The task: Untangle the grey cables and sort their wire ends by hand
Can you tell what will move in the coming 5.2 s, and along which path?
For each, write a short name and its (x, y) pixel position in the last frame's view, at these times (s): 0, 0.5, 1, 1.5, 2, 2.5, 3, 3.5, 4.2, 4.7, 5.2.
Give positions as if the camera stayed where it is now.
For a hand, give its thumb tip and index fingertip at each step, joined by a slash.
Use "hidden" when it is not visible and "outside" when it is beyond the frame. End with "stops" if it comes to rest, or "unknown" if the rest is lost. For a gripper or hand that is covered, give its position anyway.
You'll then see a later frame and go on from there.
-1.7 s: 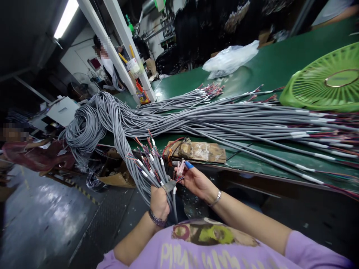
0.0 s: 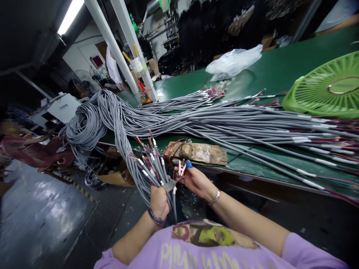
bundle of grey cables: (154, 173) (155, 174) (156, 173) (155, 179) (157, 181) (155, 181) (157, 180) (158, 179) (155, 172) (161, 170) (158, 175)
left hand: (174, 180)/(170, 176) (174, 181)/(171, 178) (176, 181)/(172, 177) (174, 186)/(171, 182) (178, 191)/(175, 183) (176, 193)/(172, 188) (176, 190)/(172, 182) (177, 188)/(174, 182) (176, 181)/(171, 176) (181, 179)/(174, 170) (177, 186)/(173, 180)
right hand: (185, 162)/(179, 166) (183, 160)/(179, 164) (184, 160)/(179, 165) (187, 175)/(178, 180) (175, 190)/(177, 191) (186, 175)/(187, 177) (172, 190)/(176, 191) (174, 186)/(179, 189) (186, 163)/(181, 172) (181, 161)/(178, 166) (184, 184)/(182, 186)

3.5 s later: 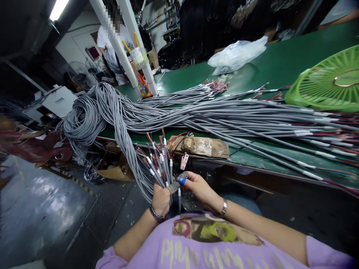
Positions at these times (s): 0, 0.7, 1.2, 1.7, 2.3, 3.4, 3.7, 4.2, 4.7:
bundle of grey cables: (160, 172) (158, 165) (163, 163) (161, 168) (159, 170) (135, 169) (127, 176) (159, 180) (156, 178)
left hand: (180, 180)/(177, 174) (179, 174)/(174, 169) (183, 172)/(177, 163) (180, 178)/(175, 173) (179, 179)/(175, 173) (133, 184)/(148, 187) (125, 189)/(145, 185) (179, 199)/(178, 191) (182, 190)/(178, 181)
right hand: (177, 179)/(181, 182) (189, 156)/(183, 165) (184, 154)/(181, 159) (187, 177)/(184, 179) (182, 181)/(181, 179) (184, 180)/(184, 182) (182, 183)/(181, 185) (185, 184)/(186, 185) (173, 184)/(180, 185)

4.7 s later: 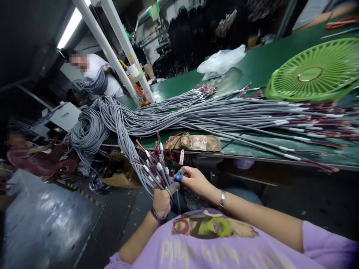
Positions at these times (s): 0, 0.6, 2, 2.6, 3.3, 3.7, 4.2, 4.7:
bundle of grey cables: (158, 173) (152, 172) (154, 172) (154, 171) (155, 167) (159, 164) (160, 165) (157, 168)
left hand: (181, 181)/(177, 174) (173, 176)/(170, 178) (175, 176)/(172, 174) (174, 175)/(172, 175) (176, 174)/(173, 174) (178, 172)/(175, 171) (180, 170)/(177, 170) (178, 173)/(175, 173)
right hand: (173, 177)/(180, 179) (171, 175)/(176, 177) (175, 173)/(176, 174) (175, 173)/(178, 175) (184, 157)/(181, 164) (186, 152)/(181, 159) stops

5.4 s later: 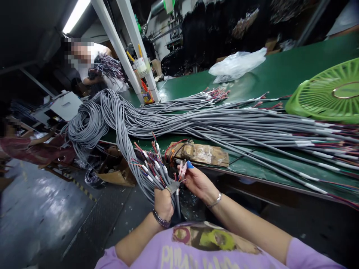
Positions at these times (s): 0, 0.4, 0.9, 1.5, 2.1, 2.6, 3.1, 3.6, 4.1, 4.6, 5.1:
bundle of grey cables: (156, 174) (155, 177) (163, 180) (160, 180) (153, 178) (158, 178) (152, 177) (158, 171) (159, 171) (153, 172) (156, 170)
left hand: (177, 183)/(173, 181) (177, 186)/(175, 186) (184, 195)/(180, 187) (181, 193)/(178, 188) (174, 188)/(171, 189) (180, 191)/(177, 190) (174, 188)/(170, 188) (179, 179)/(176, 177) (181, 182)/(178, 178) (176, 182)/(172, 181) (178, 178)/(175, 176)
right hand: (185, 162)/(181, 164) (183, 174)/(181, 185) (175, 191)/(183, 193) (176, 190)/(182, 190) (185, 182)/(190, 186) (179, 185)/(184, 187) (181, 187)/(186, 190) (184, 161)/(181, 168) (186, 161)/(180, 166) (186, 164)/(181, 167) (188, 161)/(182, 170)

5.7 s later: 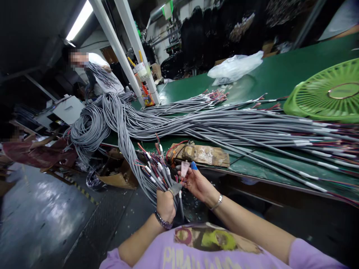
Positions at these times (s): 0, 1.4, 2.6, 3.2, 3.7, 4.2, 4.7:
right hand: (191, 162)/(182, 169) (188, 162)/(183, 168) (177, 188)/(182, 191) (191, 170)/(186, 178) (188, 164)/(183, 171) (188, 163)/(182, 168) (187, 163)/(181, 167)

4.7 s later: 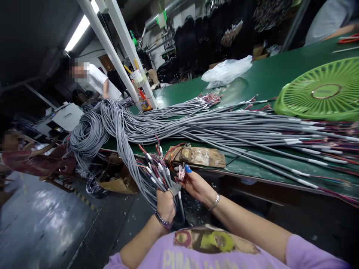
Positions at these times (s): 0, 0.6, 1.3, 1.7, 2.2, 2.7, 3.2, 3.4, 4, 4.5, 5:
bundle of grey cables: (159, 176) (157, 183) (157, 183) (158, 175) (158, 175) (154, 181) (150, 180) (150, 175) (156, 178) (156, 180) (158, 183)
left hand: (180, 182)/(177, 179) (180, 190)/(178, 188) (178, 193)/(175, 191) (179, 181)/(175, 177) (180, 183)/(177, 180) (179, 190)/(177, 188) (175, 189)/(172, 188) (176, 182)/(171, 179) (181, 183)/(176, 178) (181, 187)/(176, 179) (175, 192)/(175, 192)
right hand: (184, 166)/(179, 170) (181, 186)/(182, 189) (183, 177)/(188, 179) (183, 164)/(179, 170) (187, 165)/(182, 174) (179, 188)/(183, 190) (185, 168)/(183, 176) (181, 168)/(182, 175) (184, 163)/(180, 168) (187, 166)/(183, 173) (190, 190)/(188, 191)

